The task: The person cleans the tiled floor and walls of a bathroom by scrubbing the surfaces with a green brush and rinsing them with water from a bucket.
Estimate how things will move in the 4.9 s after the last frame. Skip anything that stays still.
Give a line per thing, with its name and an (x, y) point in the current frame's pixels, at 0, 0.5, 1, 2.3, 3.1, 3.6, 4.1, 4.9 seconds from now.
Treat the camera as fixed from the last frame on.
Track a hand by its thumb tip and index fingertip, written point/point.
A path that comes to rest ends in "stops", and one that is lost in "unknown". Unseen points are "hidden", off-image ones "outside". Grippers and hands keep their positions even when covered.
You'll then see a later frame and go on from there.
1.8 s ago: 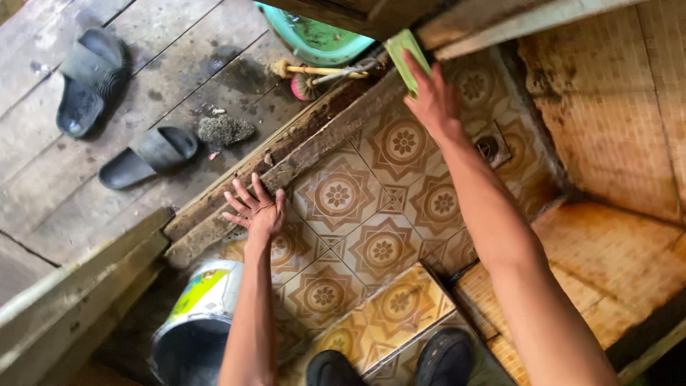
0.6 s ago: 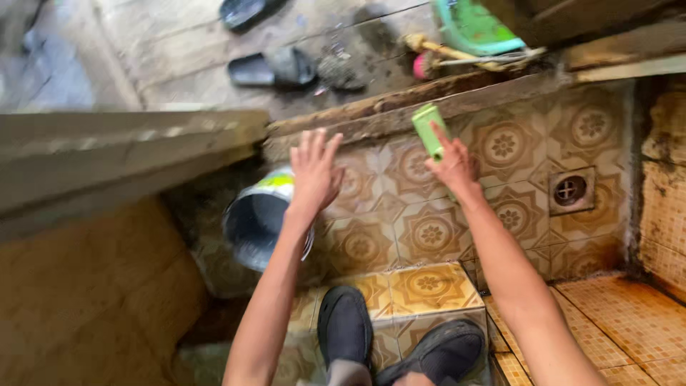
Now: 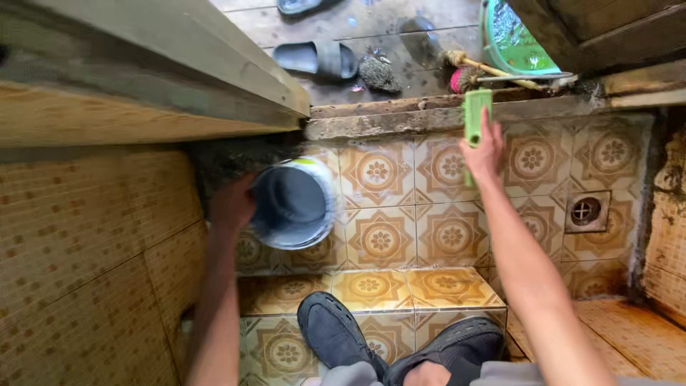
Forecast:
green scrub brush with green and orange bristles: (477, 131) (457, 133) (415, 125) (444, 123) (435, 136) (455, 136) (458, 135) (487, 134)
white bucket with yellow-green label and dark interior: (294, 204) (299, 174) stops
left hand: (252, 190)/(256, 171) (218, 126)/(215, 152) (254, 100)/(240, 105) (266, 104)/(240, 134) (262, 99)/(253, 118) (251, 100)/(238, 103) (259, 101)/(253, 112) (219, 112)/(218, 115)
right hand: (464, 146)/(488, 110) (446, 150)/(441, 120) (406, 131)/(385, 132) (435, 124)/(414, 121) (432, 145)/(397, 148) (440, 144)/(410, 146) (445, 145)/(412, 141) (446, 133)/(447, 126)

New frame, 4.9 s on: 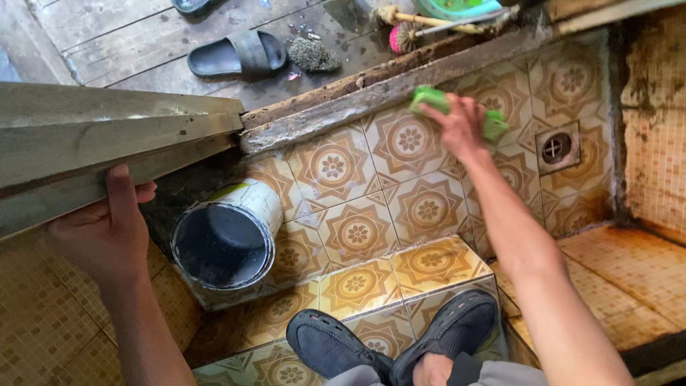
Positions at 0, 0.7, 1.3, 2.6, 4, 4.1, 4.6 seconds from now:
green scrub brush with green and orange bristles: (459, 114) (458, 163) (399, 180) outside (579, 259) (608, 278) outside
white bucket with yellow-green label and dark interior: (226, 239) (226, 239) (226, 239) (573, 278) outside stops
left hand: (117, 177)/(121, 177) (253, 264)/(227, 241) (200, 304)/(145, 313) (481, 227)/(491, 181) (537, 230)/(529, 197) (548, 220)/(544, 185) unknown
right hand: (413, 120)/(414, 112) (441, 175)/(463, 145) (394, 192)/(399, 169) (674, 341)/outside (577, 255)/(588, 237) (606, 278)/(625, 258) outside

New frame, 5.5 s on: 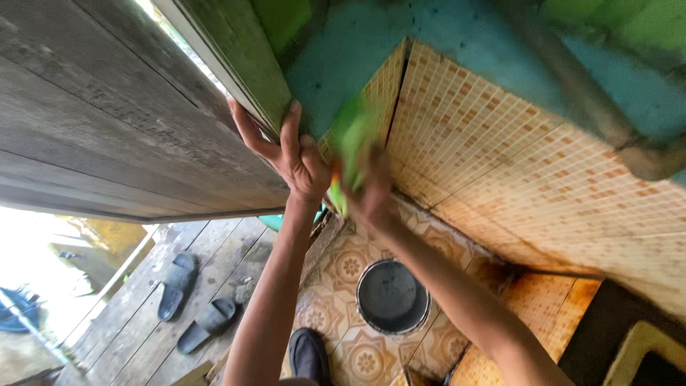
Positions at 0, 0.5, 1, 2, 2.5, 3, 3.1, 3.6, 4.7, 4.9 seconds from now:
green scrub brush with green and orange bristles: (349, 153) (377, 124) (380, 120) (352, 174) (368, 161) (369, 164) (366, 167) (395, 109) (431, 278) (409, 281)
left hand: (295, 134)/(298, 102) (291, 137)/(292, 107) (287, 141)/(268, 117) (301, 160)/(255, 131) (312, 161)/(266, 132) (303, 166)/(256, 139) (301, 167)/(255, 141) (307, 174)/(259, 147) (289, 182)/(220, 177) (288, 185)/(216, 183)
right hand: (348, 162)/(368, 139) (366, 143)/(380, 106) (364, 145)/(385, 108) (355, 172)/(380, 140) (371, 159)/(394, 133) (367, 157)/(391, 128) (364, 161)/(389, 130) (381, 140)/(390, 112) (428, 289)/(413, 261) (412, 289)/(403, 275)

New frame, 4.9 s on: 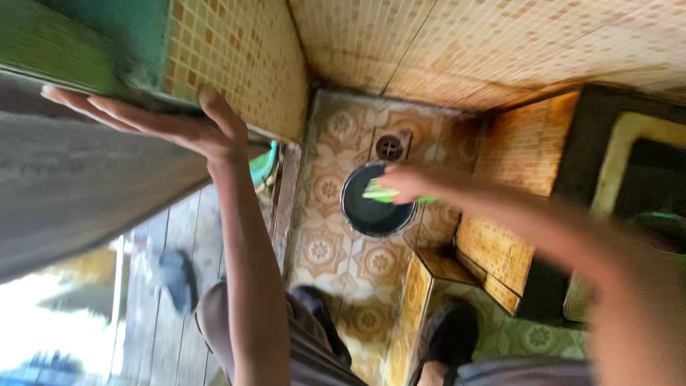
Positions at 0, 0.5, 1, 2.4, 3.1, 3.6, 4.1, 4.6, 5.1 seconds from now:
green scrub brush with green and orange bristles: (394, 193) (390, 205) (380, 214) outside (318, 14) (326, 29) (325, 71) (323, 76) (330, 91)
left hand: (207, 103)/(108, 115) (198, 77)/(99, 73) (202, 67)/(104, 59) (229, 74)/(157, 58) (217, 86)/(158, 66) (219, 81)/(157, 64) (221, 89)/(156, 68) (223, 89)/(156, 74) (214, 83)/(154, 75)
right hand: (400, 199)/(388, 188) (377, 197)/(379, 195) (371, 206)/(375, 202) (312, 25)/outside (315, 45)/(335, 16) (319, 66)/(328, 33) (325, 92)/(325, 62) (325, 104)/(322, 69) (345, 105)/(321, 88)

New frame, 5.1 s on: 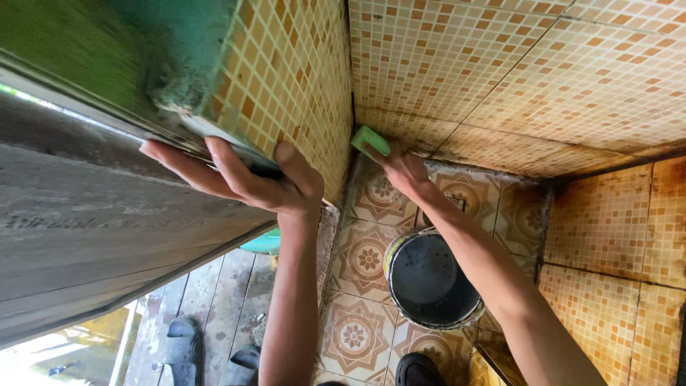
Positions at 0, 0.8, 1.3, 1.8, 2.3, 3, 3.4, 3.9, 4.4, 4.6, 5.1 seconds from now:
green scrub brush with green and orange bristles: (373, 145) (438, 206) (452, 282) (437, 269) (437, 266) (557, 337) (529, 263) (504, 197) (377, 112) (359, 127) (369, 128)
white bucket with yellow-green label and dark interior: (434, 279) (434, 279) (434, 279) (444, 277) (444, 271) (551, 319) (534, 295) stops
left hand: (276, 148)/(204, 142) (286, 163)/(224, 157) (422, 225)/(417, 194) (402, 252)/(407, 230) (400, 249)/(406, 225) (487, 291)/(490, 265) (445, 280)/(443, 262) (329, 250)/(327, 239) (344, 248)/(349, 237) (346, 241)/(349, 230) (359, 224)/(364, 214)
right hand: (389, 159)/(364, 142) (436, 224)/(433, 193) (455, 307)/(438, 277) (417, 269)/(419, 257) (420, 267)/(424, 268) (553, 336)/(579, 311) (533, 266)/(543, 245) (498, 200)/(516, 182) (354, 129)/(387, 103) (346, 138)/(365, 119) (362, 146)/(385, 126)

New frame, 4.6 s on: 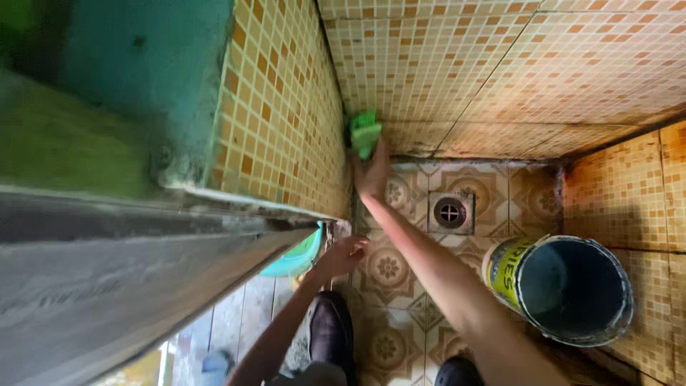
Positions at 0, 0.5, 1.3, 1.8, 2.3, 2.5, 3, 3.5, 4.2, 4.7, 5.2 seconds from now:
green scrub brush with green and orange bristles: (364, 135) (375, 135) (382, 139) (380, 148) (456, 144) (422, 143) (433, 154) (419, 154) (442, 181) (445, 176) (457, 179)
left hand: (363, 252)/(365, 240) (375, 233)/(379, 222) (395, 197)/(393, 181) (395, 195)/(391, 176) (439, 182)/(440, 157) (425, 188)/(423, 163) (433, 198)/(433, 169) (396, 207)/(394, 176) (375, 223)/(372, 198) (351, 247)/(350, 226) (347, 264)/(345, 249)
right hand: (352, 147)/(370, 126) (370, 153)/(392, 131) (383, 152)/(396, 136) (373, 157)/(390, 140) (434, 150)/(446, 142) (411, 154)/(420, 145) (428, 162)/(438, 155) (404, 162)/(431, 152) (430, 179)/(460, 172) (436, 175)/(465, 169) (451, 177)/(475, 173)

